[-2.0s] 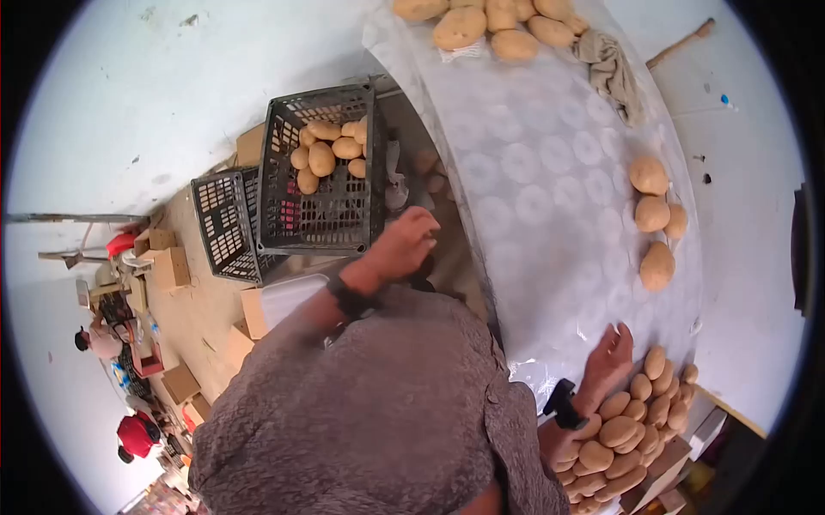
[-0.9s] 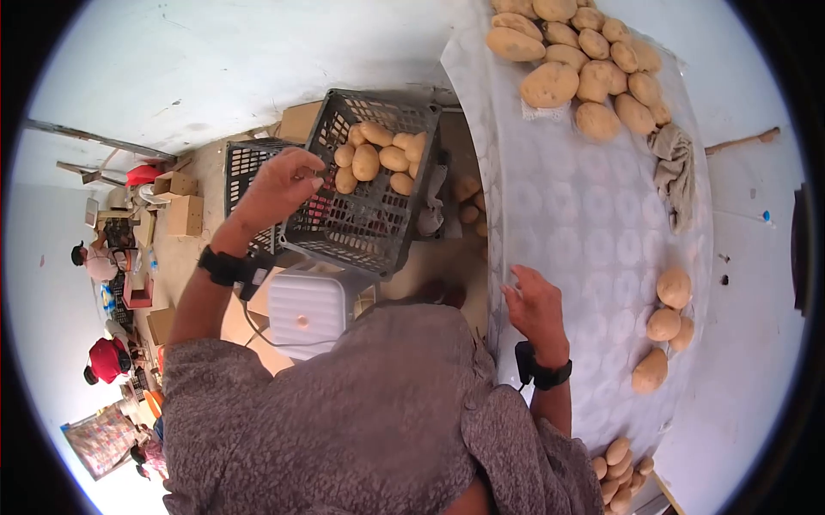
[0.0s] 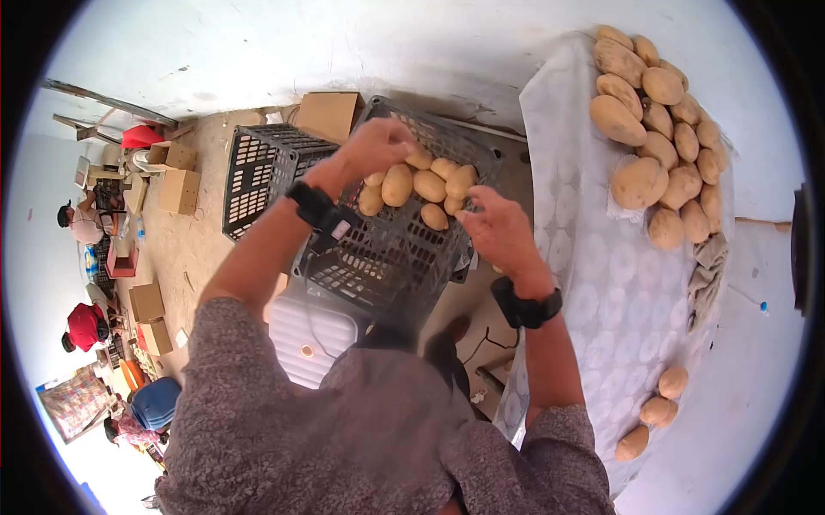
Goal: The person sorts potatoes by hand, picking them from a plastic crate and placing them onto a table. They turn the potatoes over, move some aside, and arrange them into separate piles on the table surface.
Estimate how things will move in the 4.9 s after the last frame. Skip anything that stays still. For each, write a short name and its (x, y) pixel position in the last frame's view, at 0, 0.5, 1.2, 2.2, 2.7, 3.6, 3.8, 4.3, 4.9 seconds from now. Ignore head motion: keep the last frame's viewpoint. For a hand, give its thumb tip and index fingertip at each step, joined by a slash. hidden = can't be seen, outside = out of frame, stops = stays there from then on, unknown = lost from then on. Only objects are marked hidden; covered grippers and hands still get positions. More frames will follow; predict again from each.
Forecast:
large broad potato: (397, 185) (397, 185) (399, 190) (409, 218) (571, 326) (643, 381) (644, 382) stops
left hand: (409, 150)/(410, 142) (399, 181)/(397, 163) (398, 187)/(399, 163) (420, 233)/(416, 203) (581, 347)/(590, 301) (552, 349)/(557, 332) (530, 329)/(535, 313) (457, 246)/(453, 230) (384, 200)/(379, 176)
right hand: (463, 212)/(472, 203) (435, 230)/(442, 223) (436, 232)/(439, 226) (413, 264)/(433, 203) (557, 364)/(612, 324) (629, 385)/(663, 388) (645, 382)/(670, 385) (498, 284)/(522, 253) (426, 249)/(435, 234)

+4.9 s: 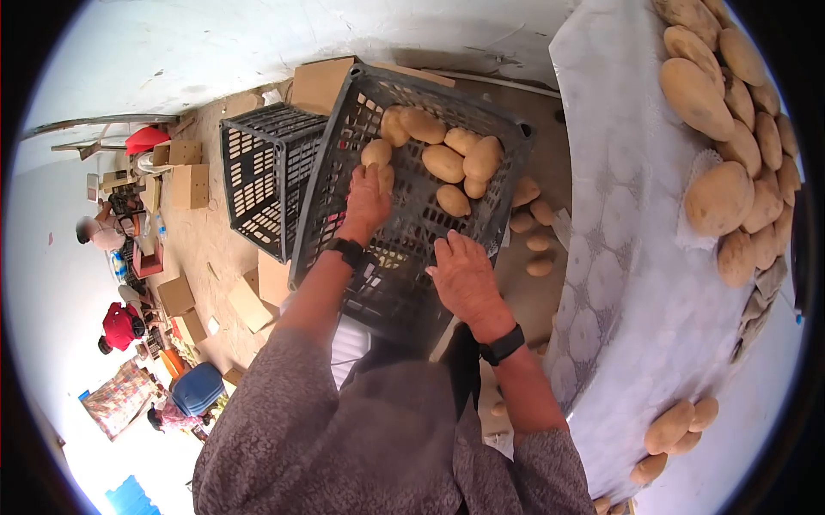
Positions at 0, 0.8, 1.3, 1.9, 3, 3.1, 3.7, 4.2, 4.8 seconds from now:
small round speckled potato: (376, 153) (377, 152) (406, 208) (459, 325) (628, 454) stops
left hand: (385, 193)/(376, 163) (380, 163)/(380, 144) (408, 217)/(404, 193) (471, 373)/(493, 298) (612, 473)/(634, 447) (613, 473)/(635, 447) (593, 454)/(609, 434) (460, 261)/(465, 237) (385, 198)/(380, 170)
right hand: (431, 268)/(442, 250) (444, 254)/(445, 246) (429, 261)/(440, 213) (449, 352)/(471, 315) (616, 452)/(642, 460) (614, 452)/(642, 459) (626, 446)/(650, 446) (498, 341)/(521, 317) (438, 277)/(440, 269)

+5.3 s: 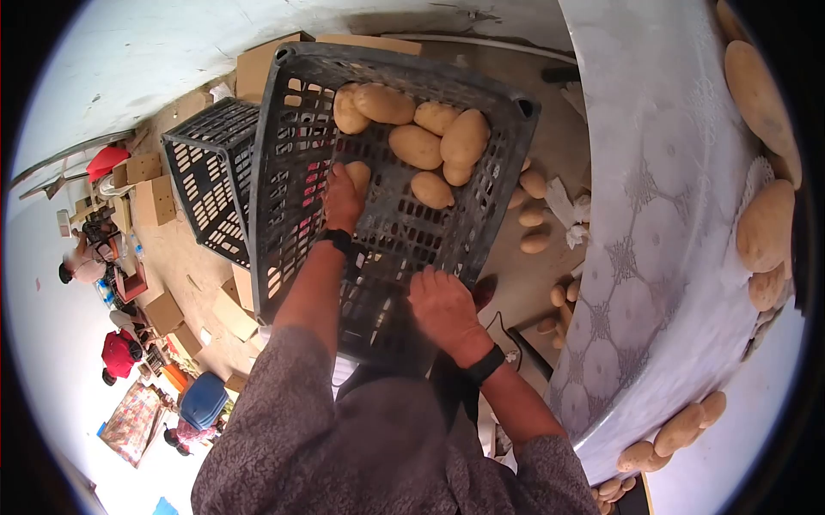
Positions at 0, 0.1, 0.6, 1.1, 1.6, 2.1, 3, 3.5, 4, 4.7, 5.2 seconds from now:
medium oval potato: (355, 182) (359, 182) (374, 228) (424, 327) (616, 443) (649, 448) stops
left hand: (357, 190)/(342, 165) (360, 191)/(347, 165) (379, 238)/(363, 203) (437, 375)/(442, 307) (601, 499)/(642, 435) (636, 479)/(663, 442) (613, 476)/(636, 450) (555, 461)/(580, 438) (424, 245)/(422, 218) (467, 164)/(451, 126) (474, 159)/(451, 118)
right hand: (421, 296)/(421, 283) (420, 295)/(421, 280) (408, 303)/(411, 258) (414, 375)/(477, 302) (585, 468)/(666, 442) (640, 457)/(675, 459) (632, 459)/(663, 461) (598, 469)/(643, 456) (427, 334)/(449, 300) (448, 258)/(466, 225) (443, 247)/(461, 218)

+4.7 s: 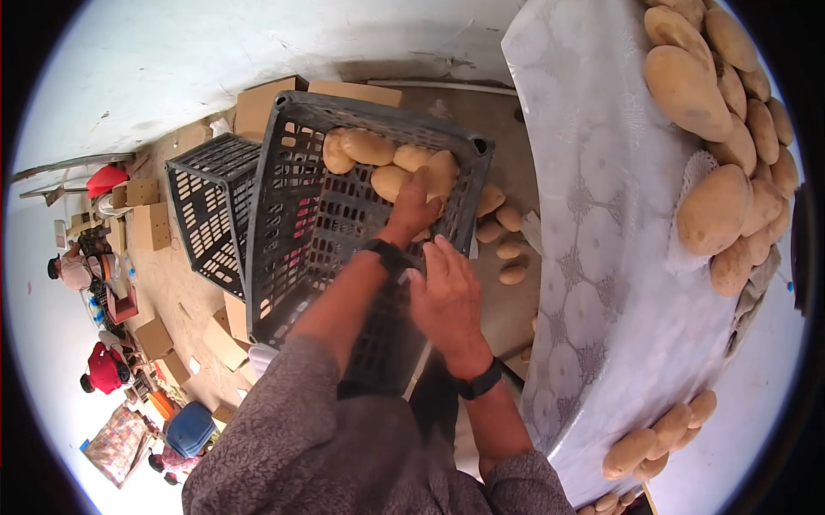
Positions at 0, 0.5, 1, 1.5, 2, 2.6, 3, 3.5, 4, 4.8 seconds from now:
large smooth oval potato: (438, 175) (442, 174) (416, 188) (409, 209) (414, 272) (584, 388) (641, 393) (655, 394) (665, 416) (663, 418)
left hand: (438, 199)/(424, 166) (445, 195)/(425, 159) (416, 202)/(415, 178) (407, 244)/(396, 205) (411, 349)/(407, 261) (580, 470)/(632, 396) (635, 454)/(674, 403) (643, 426)/(677, 402) (622, 443)/(663, 418) (351, 216)/(342, 180)
right hand: (415, 274)/(429, 245) (412, 267)/(426, 240) (400, 215)/(433, 179) (387, 227)/(435, 195) (413, 314)/(463, 259) (582, 449)/(635, 407) (644, 442)/(672, 424) (655, 439)/(673, 434) (651, 448)/(674, 435) (378, 274)/(390, 243)

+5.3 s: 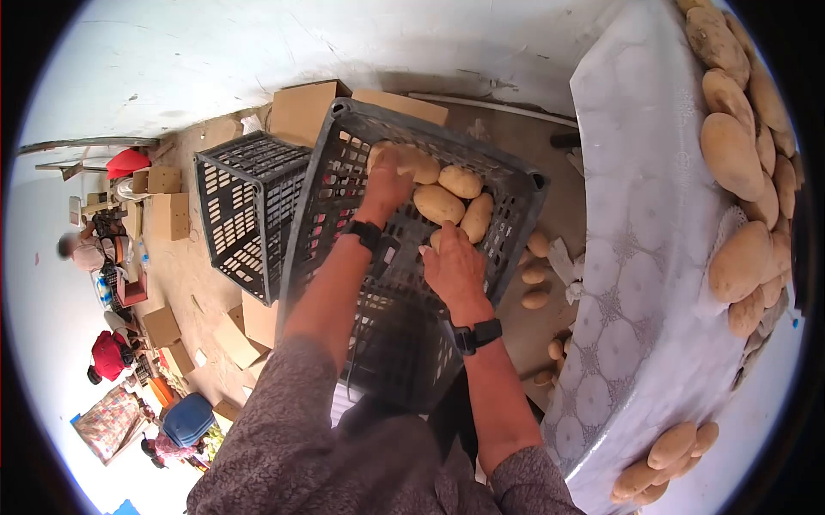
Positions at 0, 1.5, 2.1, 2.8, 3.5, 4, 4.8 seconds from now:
long potato: (412, 164) (458, 324) (610, 472) (644, 501) (635, 498) stops
left hand: (412, 173)/(399, 145) (439, 383)/(440, 328) (567, 502)/(595, 471) outside outside/(582, 507) (536, 479)/(559, 460) (445, 300)/(447, 273)
right hand: (425, 250)/(444, 228) (458, 363)/(484, 288) (608, 503)/(647, 458) (636, 504)/(657, 502) (638, 499)/(657, 496) (626, 473)/(652, 457) (445, 307)/(455, 298)

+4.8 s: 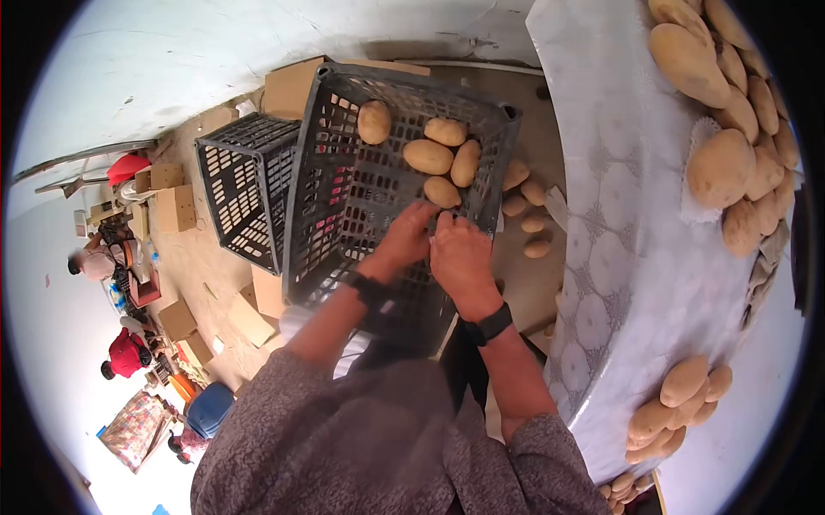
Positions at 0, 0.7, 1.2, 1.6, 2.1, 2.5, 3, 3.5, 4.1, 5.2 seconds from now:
small oval potato: (442, 192) (442, 200) (415, 207) (443, 254) (588, 383) (603, 439) (609, 434) (617, 452) stops
left hand: (438, 237)/(438, 210) (437, 202)/(443, 189) (423, 220)/(414, 201) (443, 278)/(453, 256) (580, 436)/(592, 396) (574, 460)/(593, 446) (568, 454)/(581, 443) (569, 449)/(583, 432) (476, 314)/(494, 293) (427, 183)/(416, 151)
right hand: (435, 237)/(445, 227) (430, 247)/(438, 227) (422, 239)/(442, 199) (428, 289)/(457, 238) (579, 429)/(620, 383) (602, 458)/(635, 454) (607, 448)/(637, 454) (625, 462)/(650, 460) (490, 317)/(509, 289) (425, 221)/(437, 209)

